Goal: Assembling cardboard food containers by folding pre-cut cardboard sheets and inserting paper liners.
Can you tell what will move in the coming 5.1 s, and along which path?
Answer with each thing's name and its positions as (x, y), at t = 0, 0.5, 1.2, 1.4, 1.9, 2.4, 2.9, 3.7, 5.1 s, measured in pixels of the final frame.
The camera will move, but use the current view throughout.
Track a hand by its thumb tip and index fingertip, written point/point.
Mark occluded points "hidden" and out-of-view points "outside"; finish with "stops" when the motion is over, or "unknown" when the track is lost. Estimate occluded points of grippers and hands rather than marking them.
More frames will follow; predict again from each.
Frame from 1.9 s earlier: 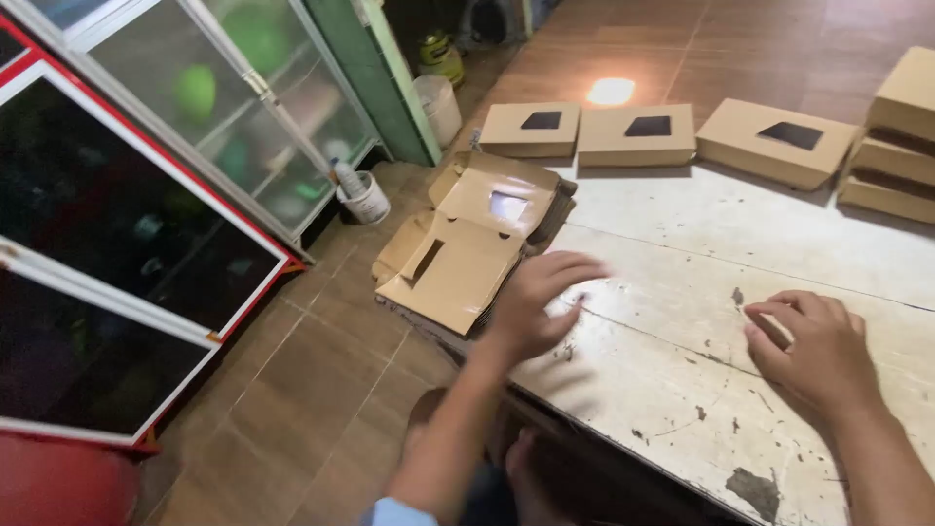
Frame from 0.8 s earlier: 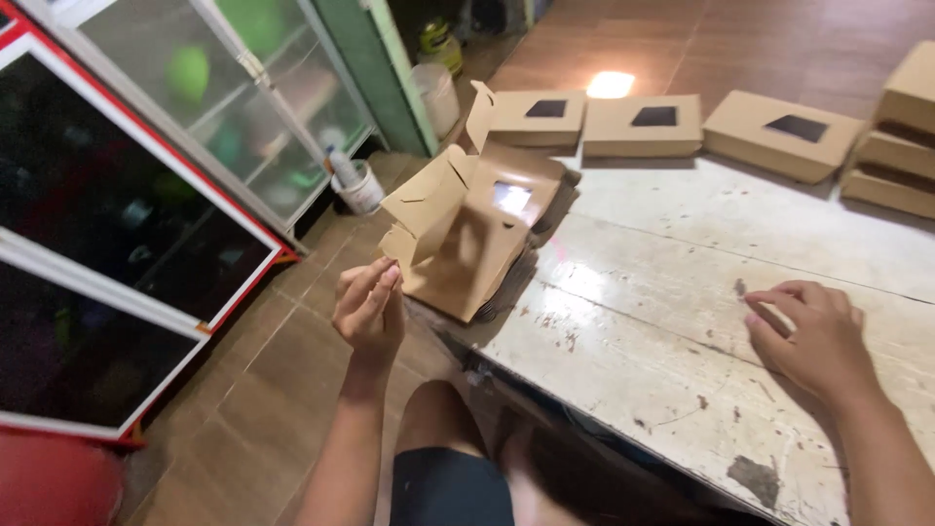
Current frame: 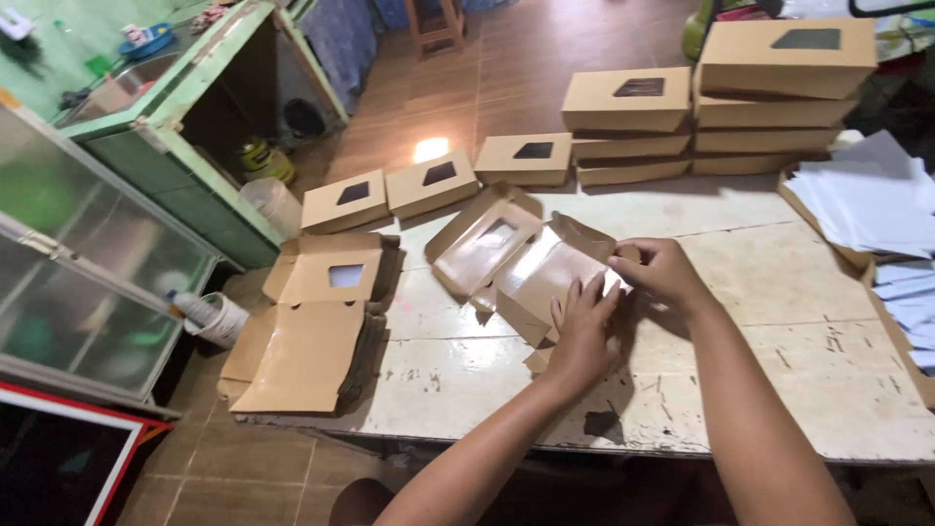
flat brown cardboard box blank with window: (529, 270) (530, 273) (542, 298) (545, 296) (541, 295) (560, 283) (560, 291) (552, 290) (582, 307)
left hand: (618, 342)/(623, 286) (560, 303)/(572, 269) (570, 333)/(585, 265) (572, 327)/(580, 267) (582, 322)/(581, 269) (578, 314)/(555, 249) (580, 361)/(591, 270) (582, 331)/(552, 276) (573, 280)/(546, 241)
right hand: (605, 270)/(601, 256) (609, 262)/(602, 247) (600, 267)/(606, 256) (607, 246)/(615, 265) (611, 277)/(599, 251) (660, 260)/(643, 231) (641, 252)/(633, 232) (595, 285)/(600, 266) (592, 282)/(599, 277)

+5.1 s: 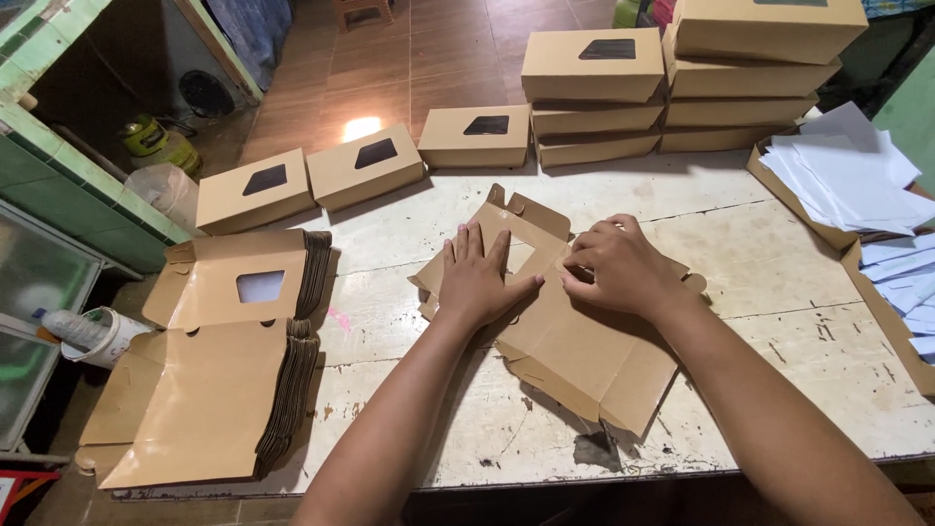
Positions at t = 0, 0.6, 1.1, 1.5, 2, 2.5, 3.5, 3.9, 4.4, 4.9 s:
flat brown cardboard box blank with window: (555, 310) (554, 313) (555, 328) (563, 340) (561, 352) (565, 353) (556, 368) (554, 355) stops
left hand: (544, 279)/(507, 232) (541, 285)/(519, 236) (537, 300)/(524, 245) (544, 312)/(539, 253) (549, 318)/(546, 260) (544, 310)/(546, 260) (546, 309)/(555, 281) (527, 264)/(529, 245) (503, 255)/(493, 212) (512, 255)/(509, 233)
right hand: (563, 278)/(568, 272) (601, 244)/(592, 224) (595, 265)/(580, 239) (569, 286)/(569, 275) (585, 269)/(574, 239) (601, 265)/(591, 215) (573, 264)/(569, 233) (602, 231)/(605, 209) (610, 230)/(612, 210) (608, 232)/(609, 220)

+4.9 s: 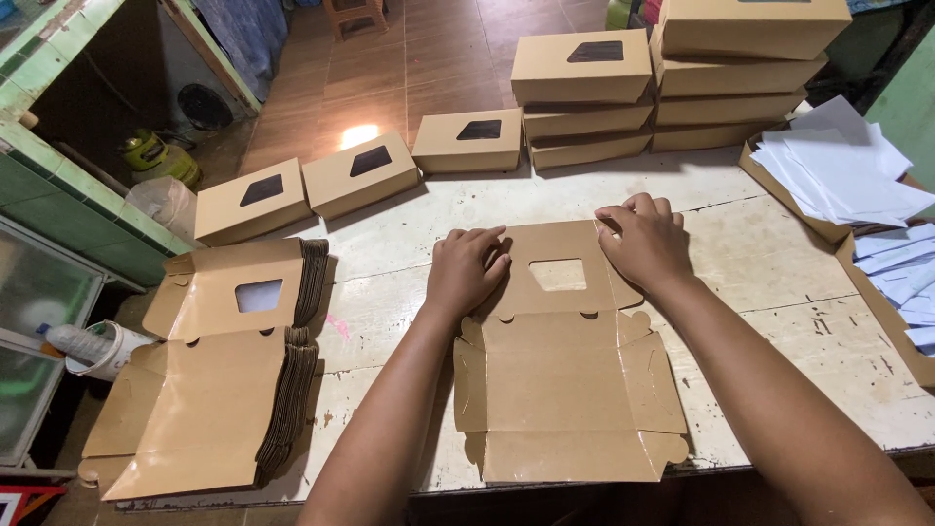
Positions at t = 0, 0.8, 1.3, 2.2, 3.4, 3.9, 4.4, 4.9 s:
flat brown cardboard box blank with window: (555, 351) (551, 352) (551, 356) (551, 351) (559, 330) (559, 306) (568, 306) (567, 305)
left hand: (507, 258)/(504, 235) (471, 247)/(476, 233) (498, 267)/(488, 273) (484, 247)/(471, 228) (501, 269)/(499, 261) (477, 254)/(474, 254) (523, 292)/(517, 269) (535, 274)/(530, 271)
right hand: (602, 232)/(603, 219) (578, 247)/(576, 223) (561, 253)/(580, 265) (541, 317)/(536, 258) (554, 291)/(555, 237) (555, 284)/(574, 222) (554, 279)/(579, 220) (555, 281)/(569, 225)

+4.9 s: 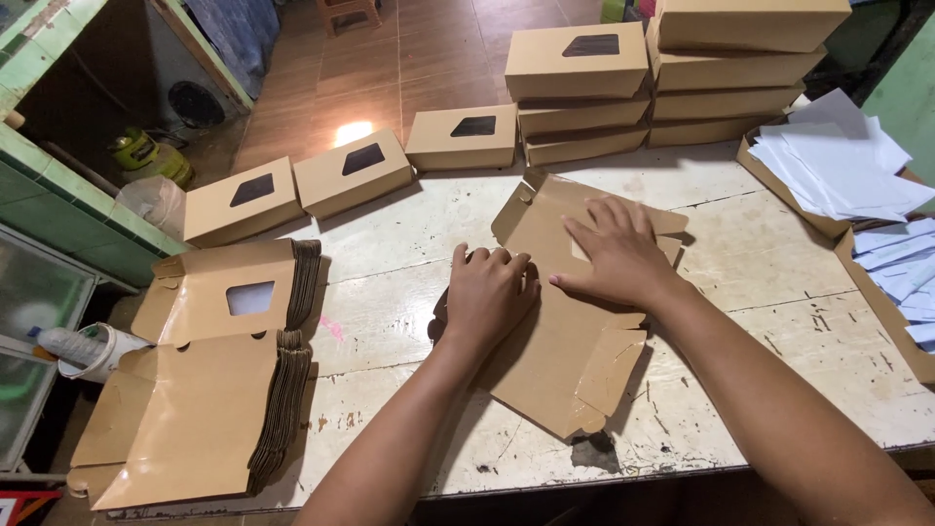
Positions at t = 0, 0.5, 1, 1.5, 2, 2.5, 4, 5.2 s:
flat brown cardboard box blank with window: (564, 304) (560, 296) (568, 285) (578, 276) (580, 278) (599, 263) (592, 272) (608, 272)
left hand: (531, 273)/(526, 270) (488, 259)/(484, 212) (503, 265)/(502, 207) (509, 281)/(520, 246) (493, 256)/(502, 223) (472, 254)/(465, 202) (462, 235)/(433, 198) (540, 287)/(532, 245)
right hand: (551, 280)/(565, 222) (560, 289)/(524, 275) (539, 303)/(534, 260) (541, 288)/(543, 250) (546, 297)/(541, 258) (564, 281)/(542, 256) (540, 364)/(527, 267) (547, 346)/(532, 273)

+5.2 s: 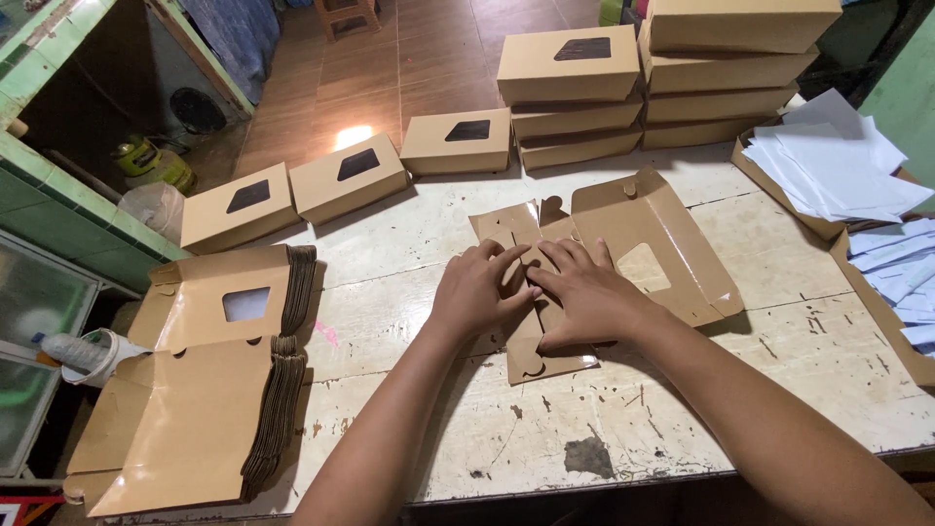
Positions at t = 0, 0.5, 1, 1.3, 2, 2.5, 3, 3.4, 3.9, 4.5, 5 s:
flat brown cardboard box blank with window: (602, 275) (606, 270) (616, 251) (621, 244) (616, 243) (578, 260) (556, 266) (557, 265) (519, 284) (522, 292) (534, 301)
left hand: (534, 291)/(527, 249) (498, 275)/(502, 274) (509, 335)/(524, 293) (528, 323)/(534, 296) (519, 295)/(538, 266) (513, 287)/(520, 264) (519, 296)/(522, 284) (521, 297)/(524, 285) (509, 299)/(496, 266) (497, 302)/(484, 297) (508, 300)/(502, 286)
right hand: (542, 350)/(527, 277) (532, 345)/(529, 268) (542, 297)/(550, 246) (552, 268)/(555, 242) (562, 260)/(565, 246) (569, 381)/(534, 296) (560, 317)/(552, 288) (557, 321)/(553, 298) (557, 288)/(600, 294) (579, 266)/(581, 254) (571, 305)/(573, 291)

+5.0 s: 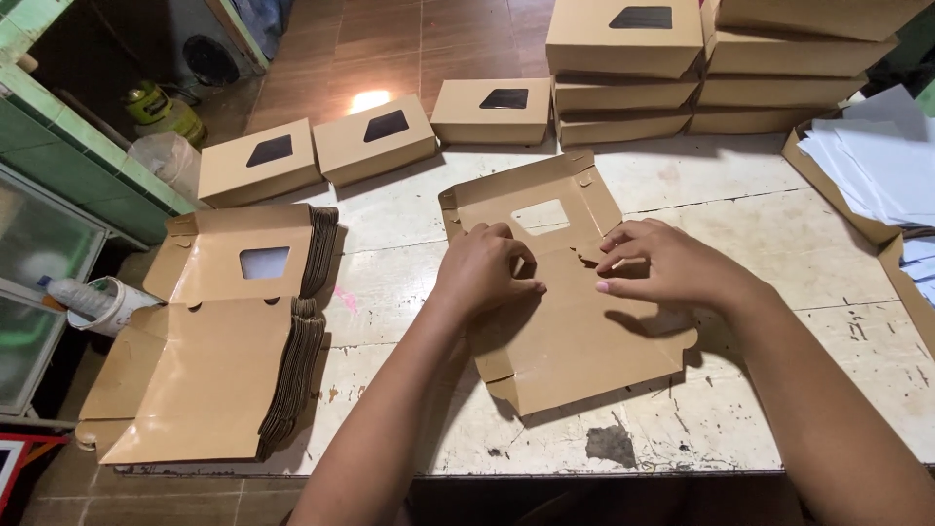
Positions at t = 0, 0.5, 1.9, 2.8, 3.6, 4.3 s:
flat brown cardboard box blank with window: (562, 285) (562, 280) (578, 324) (582, 348) (576, 329) (562, 240)
left hand: (535, 282)/(529, 267) (502, 247)/(502, 211) (520, 247)/(521, 230) (521, 245)/(537, 229) (489, 232)/(501, 214) (531, 265)/(553, 220)
right hand: (602, 292)/(603, 278) (624, 256)/(612, 209) (601, 264)/(597, 241) (624, 252)/(605, 236) (645, 200)/(641, 187) (644, 231)/(681, 173)

